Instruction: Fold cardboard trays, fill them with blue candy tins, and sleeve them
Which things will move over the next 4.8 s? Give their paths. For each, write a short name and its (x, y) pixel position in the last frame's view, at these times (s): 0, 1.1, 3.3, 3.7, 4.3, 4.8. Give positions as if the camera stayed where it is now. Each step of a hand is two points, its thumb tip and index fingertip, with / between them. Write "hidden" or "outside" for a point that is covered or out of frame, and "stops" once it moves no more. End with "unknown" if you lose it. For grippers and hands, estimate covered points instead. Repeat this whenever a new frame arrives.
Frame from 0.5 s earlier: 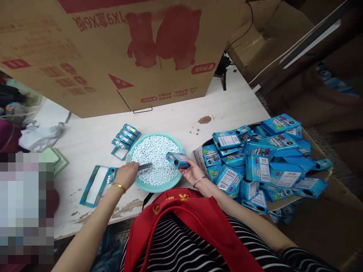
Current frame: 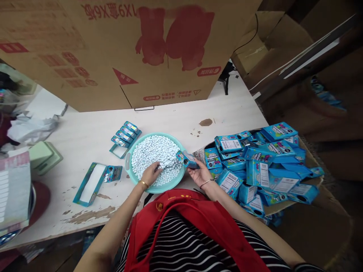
blue candy tin: (187, 160) (180, 164) hidden hidden (84, 175) (50, 173)
metal scoop: (165, 165) (149, 164) hidden hidden hidden (141, 184)
pale green digital scale: (44, 157) (44, 157) (73, 156) (74, 152) stops
left hand: (161, 169)/(160, 166) (144, 172)/(144, 171) (56, 154)/(53, 158) (82, 167)/(85, 166) (82, 165)/(83, 161) (58, 182)/(59, 172)
right hand: (194, 159)/(192, 158) (187, 162)/(184, 163) unknown

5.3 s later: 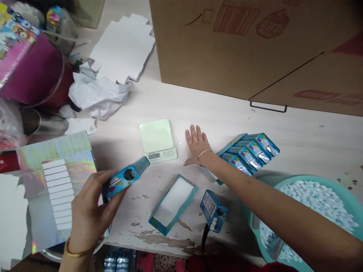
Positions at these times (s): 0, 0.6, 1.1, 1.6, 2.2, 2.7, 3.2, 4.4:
blue candy tin: (123, 180) (151, 134) stops
left hand: (126, 188)/(120, 173) (151, 141)/(149, 131) (133, 159)/(127, 147) (140, 167)/(137, 161) (146, 160)/(138, 155) (147, 158)/(141, 153) (148, 159)/(140, 153) (144, 163)/(139, 159)
right hand: (184, 166)/(186, 131) (184, 165)/(186, 131) (185, 165)/(187, 130) (185, 165)/(187, 131) (197, 169)/(198, 145) (290, 201)/(296, 190) (340, 222)/(334, 222) (160, 135)/(156, 138)

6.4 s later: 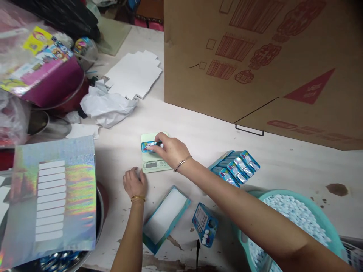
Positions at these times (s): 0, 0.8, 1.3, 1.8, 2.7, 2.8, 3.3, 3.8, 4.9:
blue candy tin: (151, 147) (151, 147) (151, 147) (151, 147) (201, 137) (203, 140) (206, 140) stops
blue candy tin: (205, 224) (205, 224) (205, 224) (190, 223) (151, 158) (152, 149) stops
handful of white candies: hidden (227, 202) outside hidden hidden hidden hidden hidden hidden
left hand: (141, 171)/(137, 168) (141, 170)/(137, 166) (231, 256)/(211, 222) (191, 249)/(195, 231) (151, 168)/(150, 156) (153, 157)/(153, 147) (132, 164)/(128, 150) (142, 178)/(130, 168) (139, 179)/(128, 169)
right hand: (150, 146)/(155, 145) (214, 187)/(205, 187) outside/(277, 270) (199, 184)/(195, 166) (201, 142)/(206, 135) (203, 145)/(207, 137) (206, 164)/(203, 163) (183, 188)/(185, 190) (155, 142)/(154, 145)

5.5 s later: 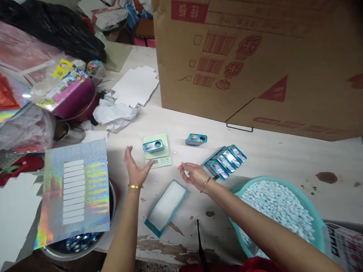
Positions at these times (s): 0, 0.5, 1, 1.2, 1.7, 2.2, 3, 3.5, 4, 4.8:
blue candy tin: (153, 146) (171, 168) (196, 204) (194, 207) (193, 214) (195, 140) (195, 147) stops
handful of white candies: (187, 173) (211, 208) (228, 232) (237, 245) (239, 249) hidden hidden hidden hidden hidden
small blue tin caps: hidden hidden hidden hidden hidden hidden hidden hidden (87, 242) (163, 199)
left hand: (153, 161)/(131, 148) (179, 179)/(175, 170) (223, 248)/(222, 231) (223, 251)/(223, 237) (214, 239)/(209, 225) (200, 147)/(198, 139) (95, 254)/(94, 245) (86, 243)/(89, 241) (86, 247)/(90, 234) (162, 200)/(159, 194)
right hand: (180, 162)/(180, 169) (206, 192)/(202, 200) unknown

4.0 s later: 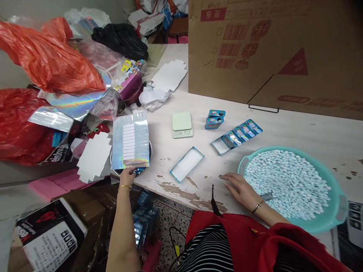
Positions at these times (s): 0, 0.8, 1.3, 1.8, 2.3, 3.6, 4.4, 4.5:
holographic sheet with white sticker strips: (130, 141) (130, 141) (130, 141) (130, 141) (130, 141) (127, 143) (144, 171) (154, 177)
small blue tin caps: (133, 172) (182, 142) (232, 110) hidden hidden hidden hidden hidden
left hand: (133, 173)/(134, 169) (181, 141)/(180, 140) (223, 106)/(220, 106) (217, 107)/(213, 102) (228, 111)/(226, 110) (151, 135)/(147, 135) (121, 158)/(119, 158) (129, 160)/(129, 159)
right hand: (224, 183)/(219, 179) (214, 148)/(210, 147) (236, 99)/(228, 107) (225, 111)/(220, 106) unknown

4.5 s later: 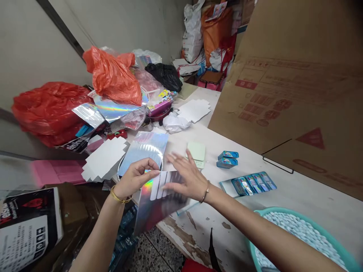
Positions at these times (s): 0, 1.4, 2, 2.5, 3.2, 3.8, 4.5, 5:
holographic sheet with white sticker strips: (161, 196) (214, 212) (214, 212) (214, 212) (214, 212) (211, 209) (214, 208) (187, 189)
white sticker strip: hidden (208, 179) (234, 155) (231, 157) (227, 156) (229, 159) stops
left hand: (159, 172)/(157, 171) (208, 172)/(201, 173) (233, 152)/(231, 153) (232, 153)/(230, 153) (230, 154)/(216, 147) (207, 206)/(203, 211) (211, 199)/(206, 201) (202, 185)/(199, 188)
right hand: (165, 184)/(165, 163) (224, 177)/(214, 176) (246, 154)/(246, 158) (245, 154)/(243, 157) (245, 159)/(240, 157) (216, 215)/(216, 192) (211, 222)/(217, 192) (200, 209)/(203, 174)

